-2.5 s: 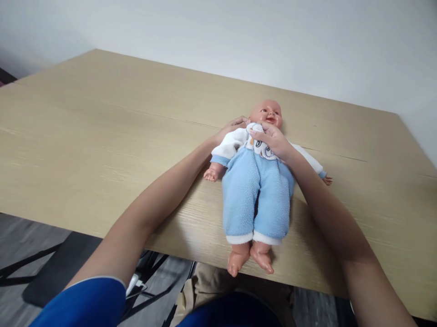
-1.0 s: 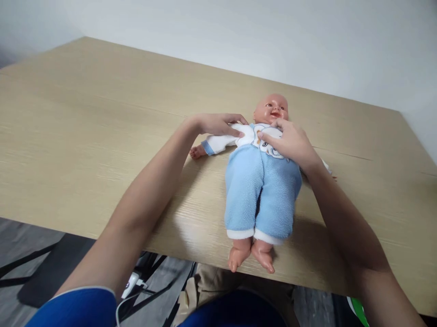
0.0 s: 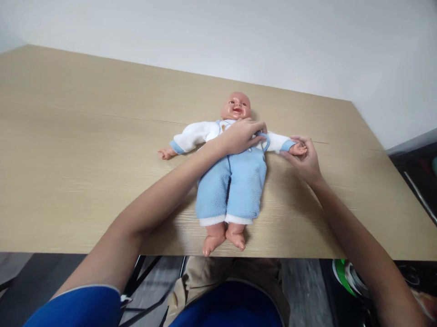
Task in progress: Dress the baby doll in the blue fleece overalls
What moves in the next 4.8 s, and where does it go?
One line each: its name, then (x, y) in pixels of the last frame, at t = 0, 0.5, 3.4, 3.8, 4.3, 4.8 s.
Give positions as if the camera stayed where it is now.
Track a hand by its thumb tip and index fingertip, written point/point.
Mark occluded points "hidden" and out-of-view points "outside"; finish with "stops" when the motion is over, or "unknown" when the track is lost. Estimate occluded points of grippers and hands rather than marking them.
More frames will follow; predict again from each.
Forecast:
left hand: (264, 138)/(263, 136) (262, 144)/(268, 143) (249, 130)/(251, 127) (249, 130)/(250, 128) (251, 127)/(250, 125) (206, 144)/(203, 142)
right hand: (280, 153)/(290, 139) (255, 145)/(260, 138) (262, 134)/(255, 143) (274, 153)/(278, 148) (279, 157)/(287, 150) (260, 160)/(259, 155)

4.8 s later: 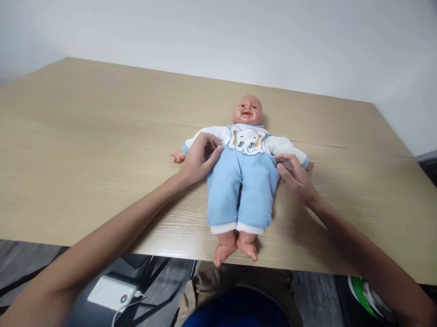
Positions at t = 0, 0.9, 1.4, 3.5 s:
baby doll in white top: (244, 163) (245, 164) (247, 164) (229, 153)
blue fleece overalls: (242, 178) (243, 179) (243, 179) (229, 173)
left hand: (223, 148)/(219, 146) (219, 146)/(213, 152) (244, 141)/(244, 137) (223, 88)/(233, 91)
right hand: (276, 165)/(275, 159) (271, 156)/(280, 159) (288, 162)/(304, 143) (247, 132)/(239, 139)

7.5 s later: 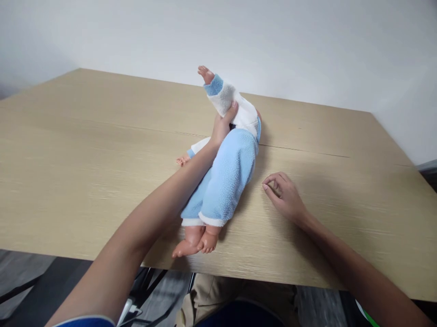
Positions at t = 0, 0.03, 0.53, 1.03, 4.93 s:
baby doll in white top: (231, 159) (231, 159) (243, 168) (248, 170) outside
blue fleece overalls: (227, 177) (228, 177) (240, 186) (246, 186) outside
left hand: (239, 96)/(242, 101) (241, 98)/(243, 101) (273, 126)/(273, 117) (272, 145)/(269, 138) (208, 308)/(203, 305)
right hand: (266, 186)/(265, 187) (266, 185)/(265, 186) (283, 167)/(282, 168) (312, 152)/(291, 154) outside/(214, 305)

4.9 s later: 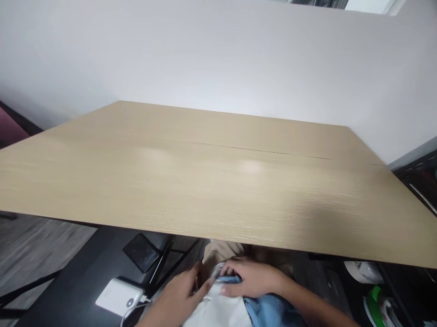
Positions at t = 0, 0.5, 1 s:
blue fleece overalls: (270, 311) (269, 300) (272, 302)
left hand: (214, 277)/(209, 282) (211, 297)/(209, 297) unknown
right hand: (220, 297)/(219, 280) (238, 259)/(240, 257) (279, 276)/(282, 279)

